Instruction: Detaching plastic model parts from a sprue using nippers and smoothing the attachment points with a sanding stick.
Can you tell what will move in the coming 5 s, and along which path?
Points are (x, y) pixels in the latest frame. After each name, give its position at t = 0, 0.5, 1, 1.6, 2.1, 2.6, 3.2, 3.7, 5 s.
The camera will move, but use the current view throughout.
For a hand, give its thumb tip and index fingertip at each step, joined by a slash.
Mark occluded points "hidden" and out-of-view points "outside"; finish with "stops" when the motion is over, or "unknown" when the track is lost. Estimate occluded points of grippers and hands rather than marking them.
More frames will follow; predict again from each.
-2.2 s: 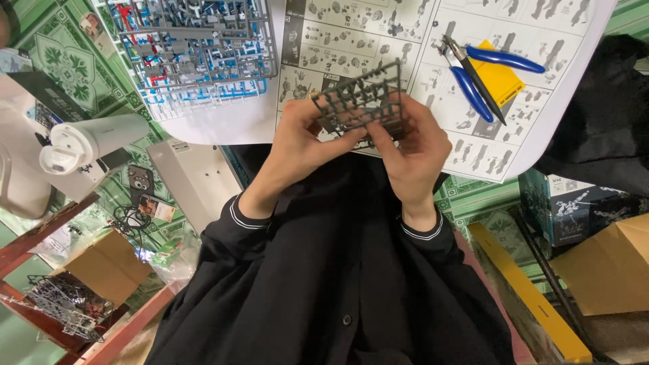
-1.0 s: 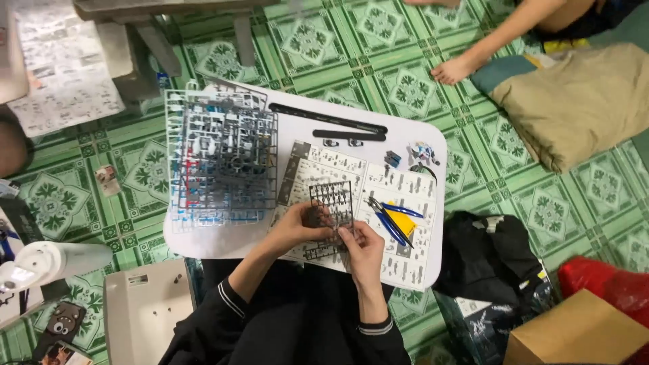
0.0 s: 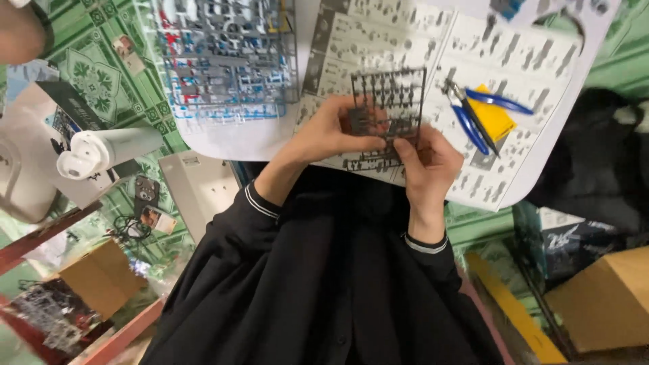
small dark gray sprue: (388, 113) (387, 110) (417, 92) (414, 74) (420, 102) (419, 97) (416, 78) (408, 79) (395, 96)
left hand: (386, 145)/(375, 134) (395, 143)/(388, 129) (397, 134)/(403, 121) (387, 139)/(398, 121) (383, 151)/(391, 133) (386, 144)/(396, 132) (385, 128)/(391, 120) (380, 124)/(391, 120) (375, 138)/(380, 134)
right hand: (391, 135)/(402, 137) (399, 139)/(405, 142) (417, 131)/(426, 126) (399, 121)/(411, 118) (392, 118)/(406, 124) (398, 117)/(407, 122) (397, 110)/(410, 108) (395, 109)/(402, 112) (389, 119)/(396, 123)

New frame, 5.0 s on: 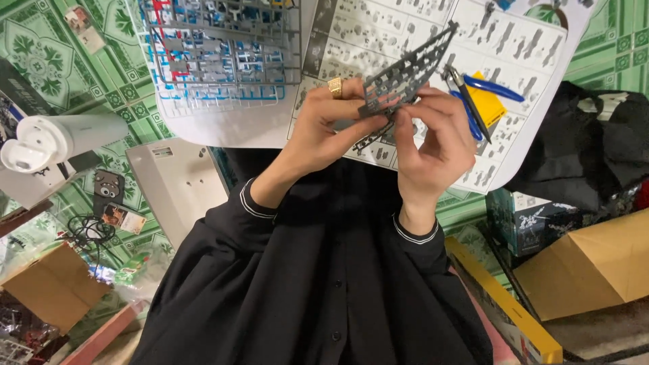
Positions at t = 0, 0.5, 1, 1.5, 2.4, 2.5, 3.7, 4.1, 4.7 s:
small dark gray sprue: (404, 81) (406, 73) (412, 73) (414, 75) (395, 88) (399, 91) (380, 90) (362, 91) (366, 84)
left hand: (382, 121)/(388, 117) (386, 110)/(393, 95) (381, 111)/(389, 99) (380, 119)/(375, 116) (361, 131)/(352, 132) (366, 132)/(360, 133) (388, 122)/(384, 105) (372, 122)/(367, 117) (377, 114)/(372, 113)
right hand: (398, 103)/(403, 107) (402, 97)/(406, 99) (390, 99)/(396, 99) (390, 102)/(394, 102) (379, 120)/(386, 118) (381, 119)/(388, 118) (402, 117)/(424, 93) (388, 115)/(400, 98) (386, 109)/(400, 93)

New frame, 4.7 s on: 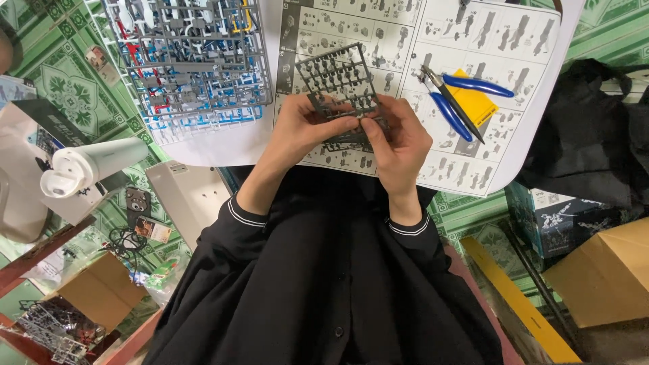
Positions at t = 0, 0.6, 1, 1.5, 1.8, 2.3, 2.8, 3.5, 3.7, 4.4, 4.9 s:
small dark gray sprue: (342, 90) (342, 80) (349, 80) (381, 75) (354, 73) outside stops
tiny dark gray model part: hidden hidden hidden (344, 107) (297, 109) hidden hidden hidden hidden hidden hidden
black hobby knife: (456, 108) (456, 108) (456, 108) (456, 108) (456, 108) (456, 108) (456, 108) (438, 92) (433, 88) outside hidden
left hand: (355, 121)/(351, 119) (349, 121)/(349, 106) (324, 90)/(347, 97) (339, 114)/(346, 98) (291, 118)/(290, 106) (197, 141)/(193, 132) (286, 151)/(283, 146) (327, 149)/(324, 138) (315, 176)/(305, 163) (210, 249)/(124, 281) unknown
right hand: (363, 115)/(376, 96) (368, 112)/(380, 91) (384, 112)/(400, 86) (419, 109)/(432, 83) (422, 99)/(447, 66) (224, 63)/(224, 18) (239, 264)/(232, 277) (394, 88)/(399, 72) (413, 86)/(419, 77) (636, 296)/(615, 242) unknown

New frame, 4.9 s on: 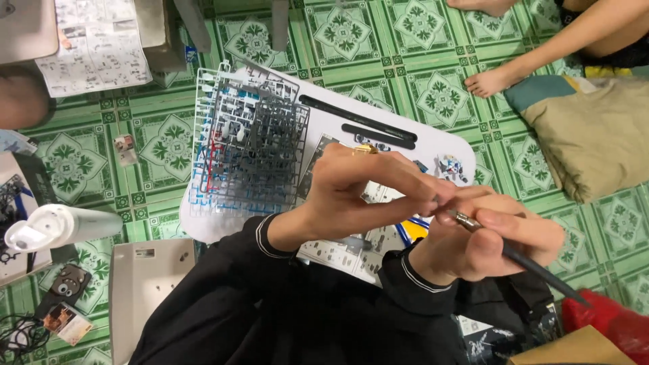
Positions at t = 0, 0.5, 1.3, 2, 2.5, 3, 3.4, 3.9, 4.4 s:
tiny dark gray model part: (437, 201) (445, 195) (450, 194) (449, 189) (450, 190) hidden hidden hidden (446, 189)
black hobby knife: (519, 258) (519, 241) (503, 245) (500, 241) (495, 240) (510, 245) (505, 237) (505, 240) (496, 241)
left hand: (426, 214)/(423, 200) (435, 205)/(434, 191) (439, 206)/(436, 193) (442, 203)/(440, 187) (441, 204)/(437, 188) (441, 203)/(438, 180) (439, 188)/(439, 175) (440, 195)/(439, 179) (440, 202)/(431, 188)
right hand: (490, 238)/(499, 224) (491, 244)/(487, 208) (487, 233)/(494, 206) (491, 218)/(493, 201) (484, 221)/(492, 204) (509, 242)/(513, 201) (501, 234)/(503, 196) (495, 234)/(501, 208) (475, 233)/(487, 211)

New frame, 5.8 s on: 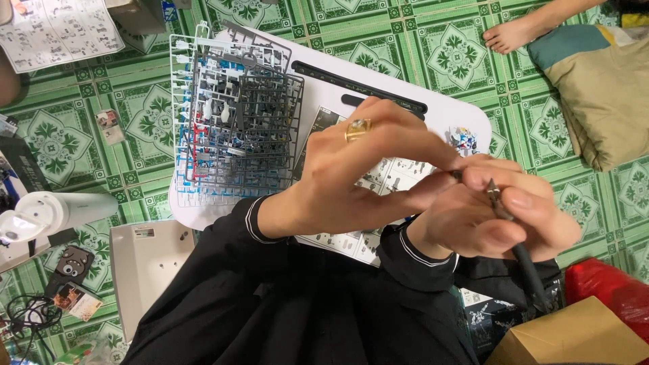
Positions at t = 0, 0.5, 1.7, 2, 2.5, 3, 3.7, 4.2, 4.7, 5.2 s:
black hobby knife: (519, 249) (524, 243) (528, 231) (516, 233) (513, 235) stops
left hand: (447, 175)/(448, 157) (454, 181)/(455, 163) (447, 177)/(447, 162) (449, 176)/(449, 163) (451, 184)/(446, 169) (452, 190)/(450, 175) (454, 195)/(450, 181) stops
right hand: (510, 245)/(522, 201) (524, 245)/(522, 201) (522, 225)/(523, 181) (498, 230)/(494, 194) (494, 231)/(494, 194) (495, 232)/(494, 194) (497, 232)/(491, 197) (504, 237)/(497, 194) (508, 243)/(498, 197) (506, 242)/(496, 199)

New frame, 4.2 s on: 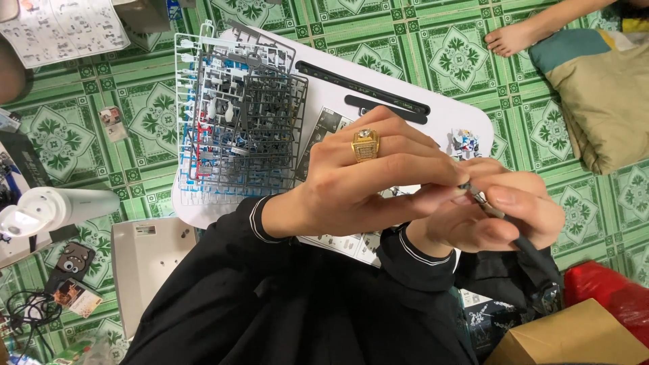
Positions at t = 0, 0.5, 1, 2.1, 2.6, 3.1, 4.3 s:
tiny dark gray model part: (463, 186) (464, 185) (463, 187) (460, 188) (443, 186) (411, 181) (391, 216)
black hobby knife: (518, 238) (519, 240) (520, 241) (513, 244) (579, 274) hidden (408, 198)
left hand: (459, 199)/(458, 177) (457, 194)/(455, 180) (456, 197)/(457, 180) (454, 198)/(452, 181) (440, 186)/(441, 173) (414, 188)/(417, 167) (387, 216)/(391, 211)
right hand: (508, 239)/(501, 196) (512, 245)/(503, 199) (511, 245)/(500, 201) (503, 237)/(494, 202) (607, 332)/(570, 285) (566, 256)/(543, 209) (390, 218)/(394, 214)

